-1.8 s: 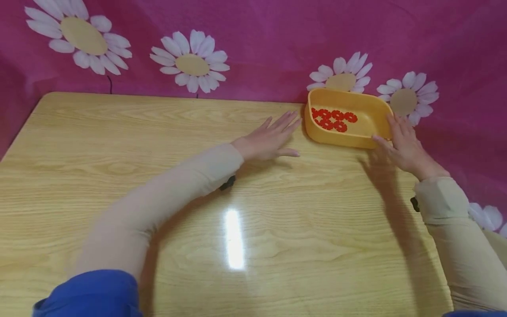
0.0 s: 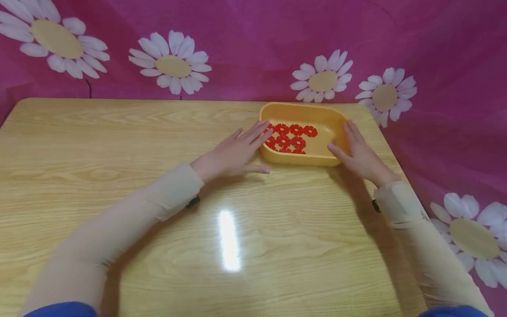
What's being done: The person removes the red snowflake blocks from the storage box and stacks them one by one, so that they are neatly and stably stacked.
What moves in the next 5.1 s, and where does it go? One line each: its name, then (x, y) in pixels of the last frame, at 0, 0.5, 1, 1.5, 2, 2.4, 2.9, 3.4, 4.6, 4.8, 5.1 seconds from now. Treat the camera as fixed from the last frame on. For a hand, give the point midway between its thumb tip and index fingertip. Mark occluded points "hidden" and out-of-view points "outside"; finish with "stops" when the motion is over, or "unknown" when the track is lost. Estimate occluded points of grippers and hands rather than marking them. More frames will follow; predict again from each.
yellow plastic storage box: (304, 135) (279, 149) (253, 162) (232, 169) (220, 177) stops
red snowflake block: (311, 131) (311, 131) (311, 131) (311, 131) (311, 131) (311, 131) (311, 131) (235, 171) (287, 142) (298, 159) (302, 163)
right hand: (337, 135) (316, 151) (296, 164) (278, 173) (268, 180) (263, 174) (238, 162) (238, 169) (277, 148) (291, 160) (295, 162)

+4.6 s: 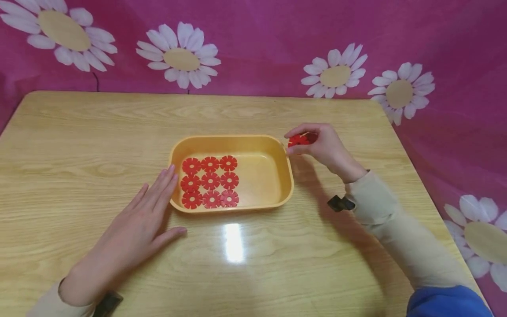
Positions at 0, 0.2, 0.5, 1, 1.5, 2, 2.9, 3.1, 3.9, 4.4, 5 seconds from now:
red snowflake block: (300, 140) (309, 157) (313, 162) (312, 167) (312, 167) (312, 167) (312, 167) (312, 167) (312, 167) hidden hidden
red snowflake block: (230, 199) (230, 199) (230, 199) (230, 199) (230, 199) (229, 200) (229, 199) (232, 192) (318, 161) (313, 164) (313, 166)
right hand: (287, 146) (301, 158) (304, 159) (287, 148) (232, 194) (233, 196) (232, 196) (235, 187) (316, 158) (315, 159) (303, 146)

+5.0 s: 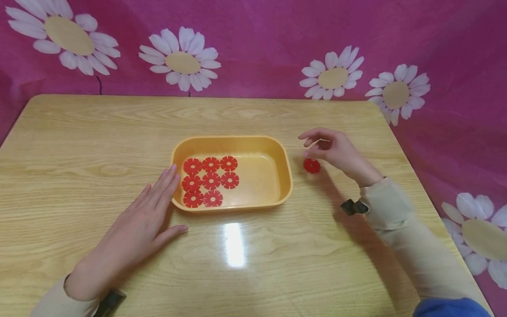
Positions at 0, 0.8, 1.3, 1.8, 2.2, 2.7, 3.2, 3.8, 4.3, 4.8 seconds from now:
red snowflake block: (230, 180) (230, 180) (230, 181) (232, 182) (230, 180) (237, 170) (301, 143) (312, 164) stops
right hand: (302, 146) (234, 176) (234, 180) (236, 180) (235, 178) (244, 168) (304, 143) (317, 160) (321, 157) (284, 142)

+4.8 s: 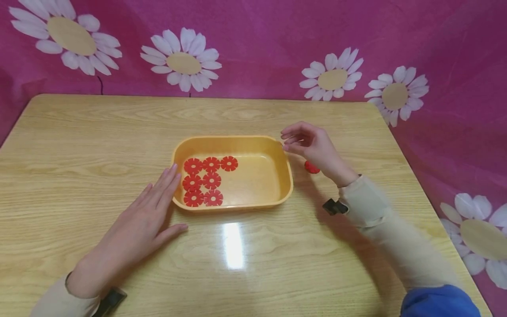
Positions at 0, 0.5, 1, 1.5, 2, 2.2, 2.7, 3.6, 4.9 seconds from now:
red snowflake block: (229, 164) (229, 164) (231, 166) (233, 170) (233, 171) (235, 171) (271, 149) (317, 161) (313, 165)
right hand: (284, 142) (238, 156) (234, 166) (234, 170) (234, 171) (235, 172) (269, 150) (313, 159) (229, 174)

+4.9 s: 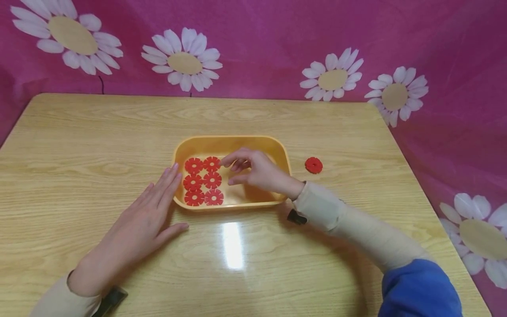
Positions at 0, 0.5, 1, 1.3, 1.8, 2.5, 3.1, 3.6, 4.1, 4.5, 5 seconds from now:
red snowflake block: (214, 197) (214, 197) (216, 197) (214, 197) (236, 165) (315, 157) (313, 165) stops
right hand: (229, 174) (219, 193) (220, 194) (219, 192) (243, 164) (318, 154) (317, 154) (274, 147) (226, 169) (220, 179) (217, 181)

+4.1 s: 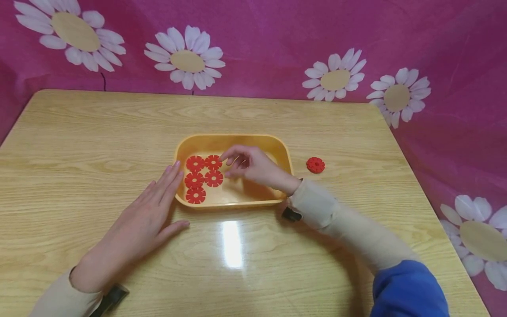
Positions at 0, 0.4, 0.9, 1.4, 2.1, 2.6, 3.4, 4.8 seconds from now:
red snowflake block: (214, 178) (214, 178) (215, 182) (221, 184) (292, 145) (318, 160) (316, 165) (316, 165)
right hand: (228, 168) (221, 178) (218, 179) (225, 182) (294, 144) (319, 157) (294, 145) (217, 167)

